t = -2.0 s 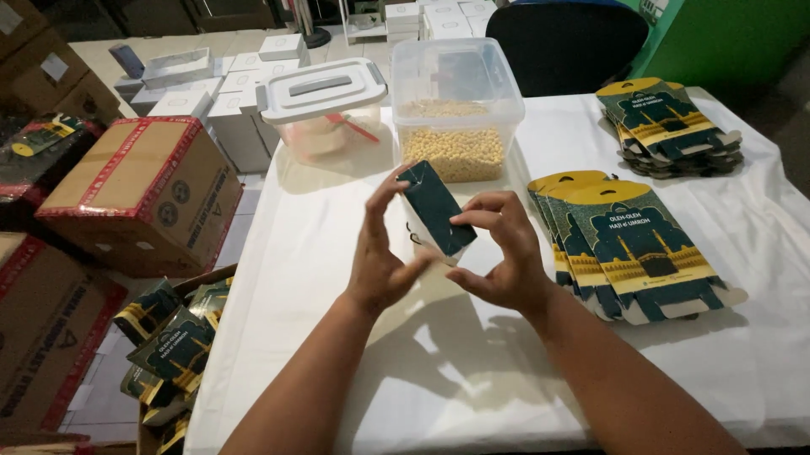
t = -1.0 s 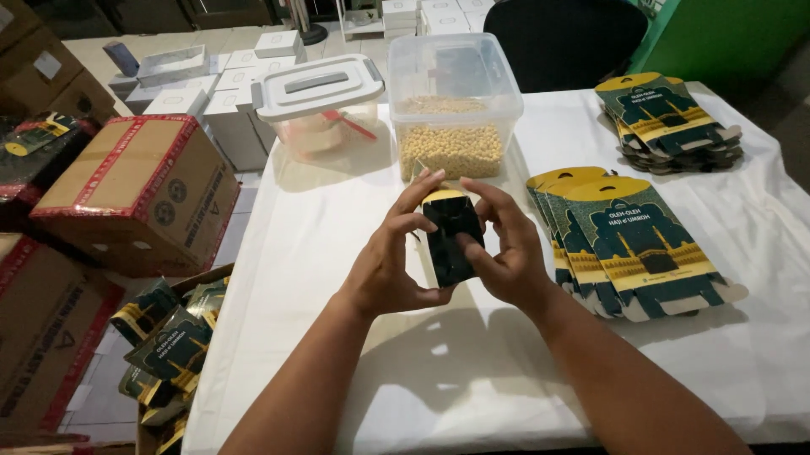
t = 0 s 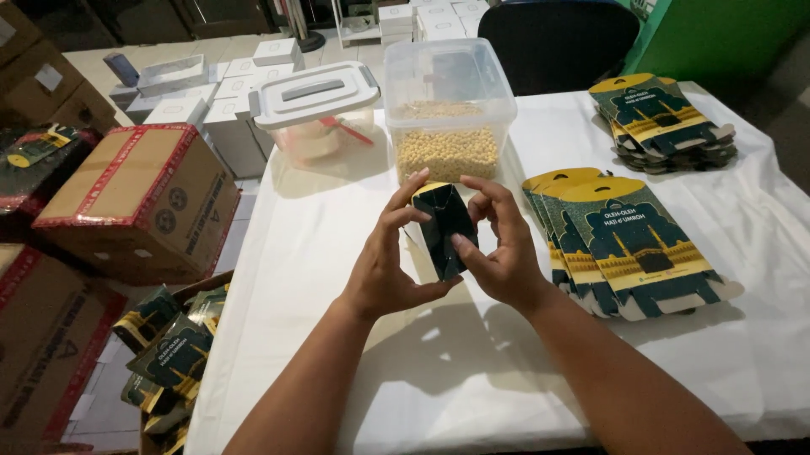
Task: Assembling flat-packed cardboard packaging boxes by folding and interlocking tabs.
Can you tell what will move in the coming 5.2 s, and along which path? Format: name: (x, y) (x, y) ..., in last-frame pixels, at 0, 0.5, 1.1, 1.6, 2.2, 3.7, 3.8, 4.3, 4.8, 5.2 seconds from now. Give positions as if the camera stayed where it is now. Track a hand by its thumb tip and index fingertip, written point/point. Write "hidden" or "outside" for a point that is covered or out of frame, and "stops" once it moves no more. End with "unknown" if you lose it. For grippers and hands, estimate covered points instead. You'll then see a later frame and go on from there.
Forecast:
green and yellow cardboard gift box: (443, 230) (442, 228) (443, 210) (434, 231) (433, 215) (415, 222) (428, 229) (439, 236) (428, 236) (425, 232)
left hand: (465, 275)/(429, 219) (467, 276)/(431, 214) (439, 267)/(403, 177) (436, 271)/(416, 216) (428, 233)/(410, 192) (443, 256)/(377, 174) (443, 260)/(390, 180) (442, 259)/(416, 185) (403, 227)/(398, 179) (389, 212)/(389, 184)
right hand: (457, 239)/(468, 179) (455, 234)/(469, 177) (448, 235)/(477, 178) (442, 263)/(455, 199) (443, 234)/(478, 189) (471, 209)/(468, 202) (480, 205)/(479, 199) (475, 243)/(464, 215) (460, 221)/(451, 208) (447, 231)/(459, 199)

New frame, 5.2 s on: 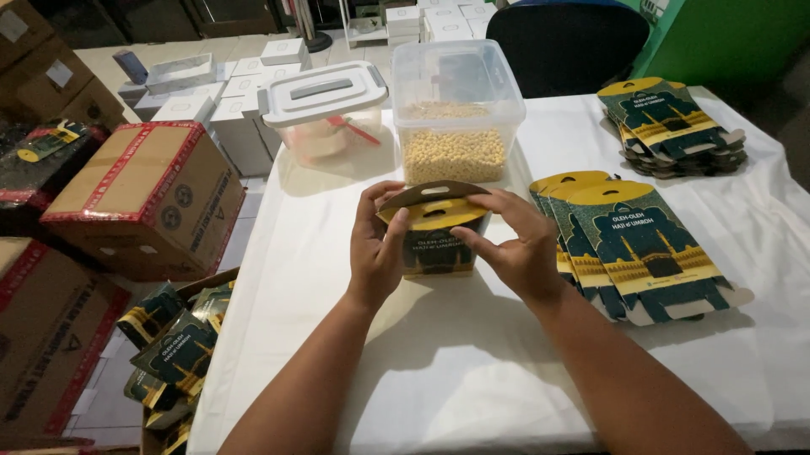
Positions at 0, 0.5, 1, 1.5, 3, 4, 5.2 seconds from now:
green and yellow cardboard gift box: (435, 231) (438, 231) (436, 240) (432, 241) (161, 313) (186, 345) (186, 345)
green and yellow cardboard gift box: (649, 249) (649, 249) (649, 249) (649, 249) hidden (671, 251) (405, 195)
left hand: (399, 211)/(399, 183) (404, 210)/(398, 201) (414, 216)/(402, 226) (409, 213)/(405, 230) (98, 314)/(90, 309) (446, 228)/(441, 209) (400, 196)/(397, 193)
right hand: (457, 231)/(470, 199) (457, 227)/(486, 175) (435, 244)/(461, 217) (444, 235)/(439, 216) (415, 284)/(402, 265) (578, 241)/(602, 219) (502, 194)/(480, 180)

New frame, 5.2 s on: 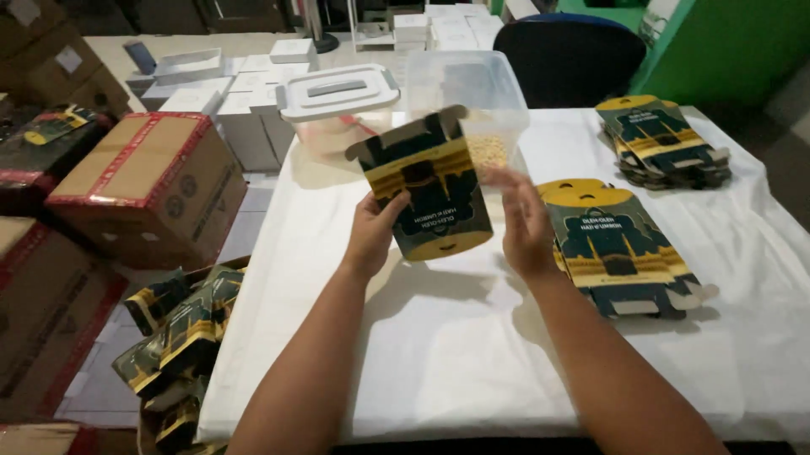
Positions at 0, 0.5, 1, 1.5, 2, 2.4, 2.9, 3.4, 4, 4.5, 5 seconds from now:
green and yellow cardboard gift box: (424, 187) (452, 178) (457, 193) (472, 194) (471, 203) (462, 187) (474, 191) (467, 188) (465, 191) (498, 191) (477, 190)
left hand: (413, 192)/(410, 189) (458, 226)/(426, 171) (474, 256)/(425, 163) (482, 251)/(440, 172) (444, 224)/(445, 204) (444, 208)/(448, 184) (467, 231)/(463, 211) (462, 231)/(453, 228) (423, 207)/(401, 158) (477, 241)/(475, 212) (464, 245)/(470, 216)
right hand: (508, 194)/(488, 180) (480, 222)/(475, 177) (475, 247)/(457, 185) (483, 215)/(488, 189) (485, 215)/(483, 196) (494, 225)/(494, 189) (469, 228)/(492, 202) (462, 230)/(462, 226) (477, 220)/(496, 205) (494, 213)/(488, 207) (469, 231)/(476, 225)

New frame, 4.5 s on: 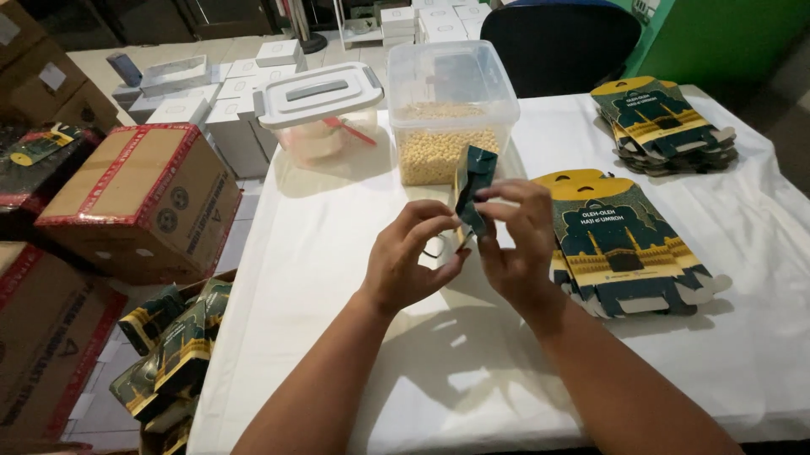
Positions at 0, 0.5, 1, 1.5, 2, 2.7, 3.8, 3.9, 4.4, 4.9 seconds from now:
green and yellow cardboard gift box: (471, 202) (443, 205) (442, 202) (446, 198) (450, 201) (462, 209) (435, 210) (438, 210) (434, 210) (444, 198)
left hand: (464, 247)/(458, 218) (449, 254)/(452, 222) (454, 246)/(445, 235) (448, 236)/(425, 211) (429, 218)/(416, 207) (453, 234)/(441, 216) (442, 225)/(441, 205) (443, 230)/(443, 213) (442, 230)/(437, 218) (423, 216)/(415, 195)
right hand: (479, 217)/(472, 211) (451, 240)/(459, 232) (452, 238)/(447, 230) (442, 266)/(441, 222) (487, 215)/(482, 203) (455, 219)/(467, 224) (453, 229)/(454, 198) (456, 227)/(453, 201) (437, 241)/(445, 196) (471, 216)/(478, 182)

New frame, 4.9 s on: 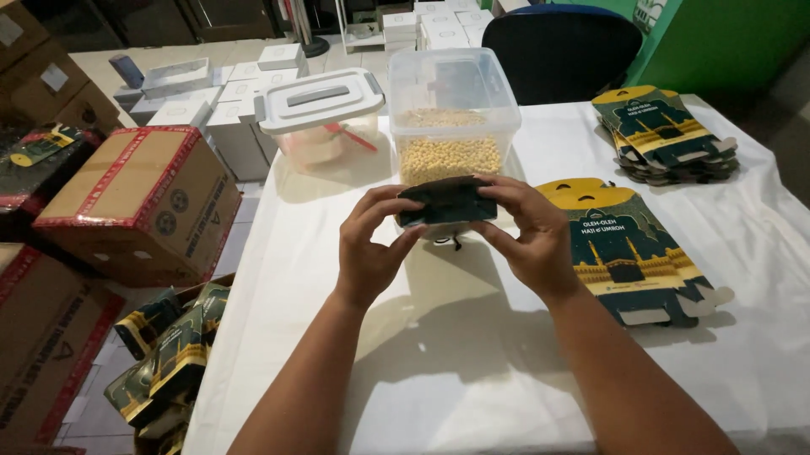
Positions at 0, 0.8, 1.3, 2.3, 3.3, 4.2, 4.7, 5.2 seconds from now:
green and yellow cardboard gift box: (445, 207) (447, 233) (420, 211) (453, 230) (451, 229) (443, 231) (432, 170) (479, 192)
left hand: (424, 225)/(416, 204) (466, 286)/(421, 179) (446, 249)/(410, 208) (464, 268)/(444, 229) (432, 263)/(418, 225) (456, 271)/(423, 218) (393, 200)/(372, 178) (419, 208)/(347, 169)
right hand: (472, 226)/(479, 192) (478, 289)/(459, 226) (463, 267)/(437, 240) (455, 240)/(482, 193) (458, 261)/(484, 189) (437, 251)/(466, 208) (462, 220)/(522, 168) (489, 206)/(538, 173)

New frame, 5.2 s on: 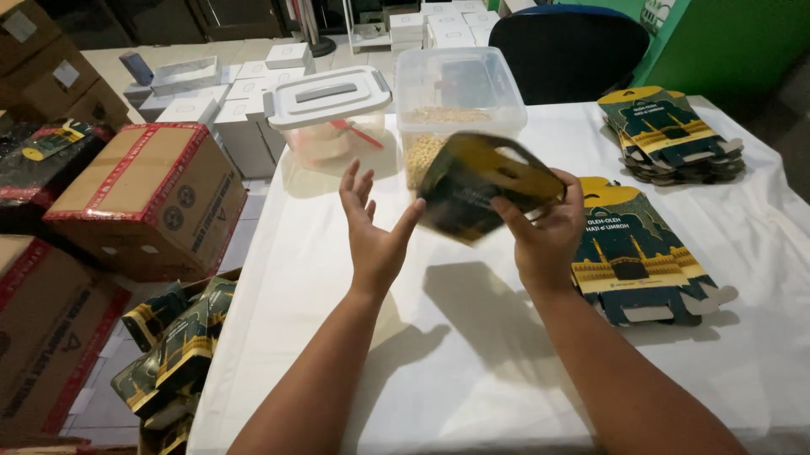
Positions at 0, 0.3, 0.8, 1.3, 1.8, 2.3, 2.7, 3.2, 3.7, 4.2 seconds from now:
green and yellow cardboard gift box: (485, 188) (443, 214) (431, 211) (457, 225) (439, 228) (438, 227) (437, 235) (432, 229) (442, 243) (427, 233)
left hand: (425, 203)/(354, 165) (474, 261)/(410, 168) (462, 247)/(388, 162) (454, 255)/(441, 177) (425, 235)/(412, 172) (407, 208)/(416, 180) (428, 226)/(409, 218) (428, 219)/(410, 232) (405, 215)/(420, 182) (440, 274)/(416, 222)
right hand: (494, 202)/(543, 170) (462, 227)/(468, 194) (486, 206)/(481, 200) (487, 235)/(459, 223) (475, 221)/(467, 209) (459, 235)/(480, 200) (458, 235)/(478, 217) (415, 246)/(409, 211) (483, 220)/(482, 219) (427, 259)/(437, 237)

